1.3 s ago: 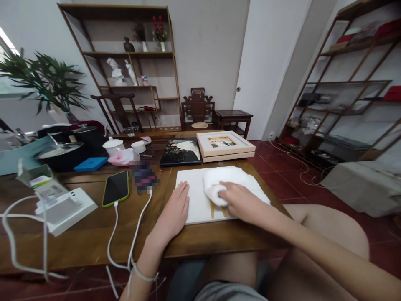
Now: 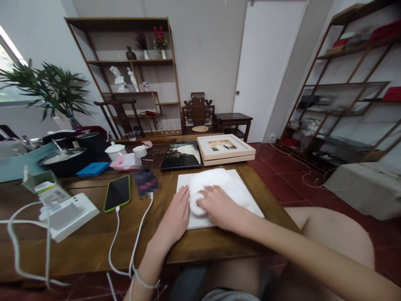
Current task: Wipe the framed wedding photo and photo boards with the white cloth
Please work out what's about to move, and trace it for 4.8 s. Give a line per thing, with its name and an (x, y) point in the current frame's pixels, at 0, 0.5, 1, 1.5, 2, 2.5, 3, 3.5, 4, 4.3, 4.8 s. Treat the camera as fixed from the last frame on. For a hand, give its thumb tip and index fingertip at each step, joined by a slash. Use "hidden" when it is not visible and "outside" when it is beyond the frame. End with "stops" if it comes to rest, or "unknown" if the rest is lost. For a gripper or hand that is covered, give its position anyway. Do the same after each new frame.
white fluffy cloth: (216, 186) (218, 177) (202, 170) (238, 170) (257, 201) (238, 173) (252, 195) (244, 184) (235, 178) (213, 191) (224, 186)
left hand: (190, 202)/(193, 189) (190, 202)/(191, 189) (190, 202)/(192, 189) (190, 202)/(192, 190) (190, 202)/(192, 190) (190, 202)/(191, 189) (190, 202)/(192, 189) (190, 202)/(192, 189) (190, 201)/(192, 189) (185, 192)/(186, 181) (192, 201)/(195, 192)
right hand: (209, 208)/(202, 209) (208, 190)/(201, 190) (203, 173)/(199, 175) (242, 183)/(234, 185) (271, 227)/(253, 229) (243, 188)/(234, 190) (265, 224)/(249, 227) (253, 205)/(240, 207) (237, 193)/(227, 195) (206, 213)/(200, 219) (225, 204)/(218, 208)

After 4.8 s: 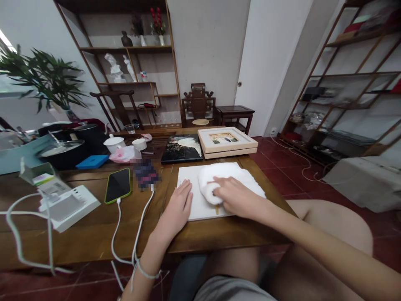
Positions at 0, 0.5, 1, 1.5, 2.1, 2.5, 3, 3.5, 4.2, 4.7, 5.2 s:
white fluffy cloth: (226, 179) (230, 204) (195, 166) (237, 164) (248, 179) (240, 173) (245, 184) (251, 186) (234, 168) (245, 193) (229, 176)
right hand: (227, 197)/(219, 201) (225, 237)/(219, 239) (192, 176)/(189, 179) (241, 168)/(235, 172) (258, 201)/(247, 205) (252, 186)/(244, 191) (264, 199)/(254, 203) (259, 209)/(245, 212) (235, 183)/(225, 185) (254, 219)/(238, 221) (225, 194)/(214, 195)

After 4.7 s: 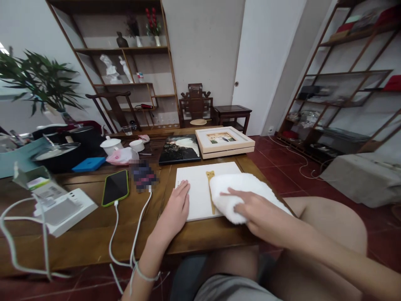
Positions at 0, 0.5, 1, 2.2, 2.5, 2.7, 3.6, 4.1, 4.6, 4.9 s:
white fluffy cloth: (242, 191) (226, 176) (225, 183) (218, 172) (215, 202) (222, 193) (234, 163) (252, 189) (231, 162) (243, 178)
left hand: (189, 195)/(192, 185) (189, 195)/(192, 185) (188, 195)/(192, 185) (188, 195)/(192, 183) (184, 188)/(185, 175) (189, 191)/(189, 180) (190, 196)/(195, 189) stops
right hand: (252, 217)/(236, 220) (222, 194)/(212, 195) (225, 206)/(214, 206) (206, 185)/(200, 185) (208, 234)/(208, 240) (225, 218)/(218, 226) (237, 171)/(230, 174) (259, 208)/(250, 216) (239, 173)/(233, 177) (259, 194)/(250, 200)

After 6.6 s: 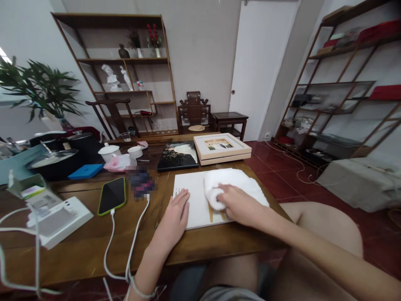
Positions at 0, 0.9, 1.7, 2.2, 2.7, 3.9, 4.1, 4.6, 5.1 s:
white fluffy cloth: (231, 185) (227, 189) (219, 178) (221, 195) (216, 192) (217, 192) (208, 177) (205, 172) (242, 189)
right hand: (231, 205)/(221, 207) (228, 210)/(216, 211) (217, 195)/(208, 197) (218, 218)/(210, 221) (208, 214)/(202, 216) (228, 210)/(222, 218) (214, 186)/(209, 191) (205, 174)/(202, 177) (256, 205)/(249, 211)

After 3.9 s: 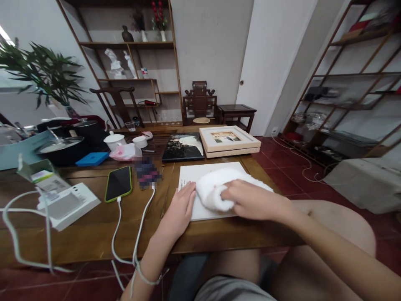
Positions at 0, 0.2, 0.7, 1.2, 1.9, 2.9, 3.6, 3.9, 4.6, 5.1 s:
white fluffy cloth: (224, 185) (215, 169) (212, 163) (251, 183) (239, 165) (247, 177) (236, 167) (254, 204) (238, 189) (228, 170)
right hand: (236, 203)/(229, 211) (221, 178)/(216, 183) (212, 166)/(209, 169) (266, 200)/(257, 205) (249, 177)/(242, 181) (256, 193)/(247, 198) (238, 180)/(230, 184) (258, 232)/(235, 229) (236, 214)/(221, 212) (221, 185)/(214, 187)

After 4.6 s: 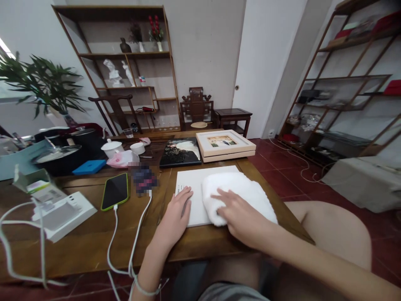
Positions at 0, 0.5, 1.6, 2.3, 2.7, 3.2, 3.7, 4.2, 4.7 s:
white fluffy cloth: (234, 193) (224, 175) (217, 194) (200, 172) (222, 168) (256, 202) (236, 167) (251, 193) (239, 175)
left hand: (191, 201)/(196, 194) (191, 201)/(196, 195) (188, 197)/(188, 181) (190, 201)/(198, 194) stops
right hand: (233, 218)/(218, 217) (218, 190)/(211, 191) (216, 220)/(207, 225) (194, 182)/(190, 184) (216, 171)/(215, 174) (272, 224)/(262, 230) (240, 178)/(235, 182) (267, 217)/(258, 222) (244, 190)/(237, 195)

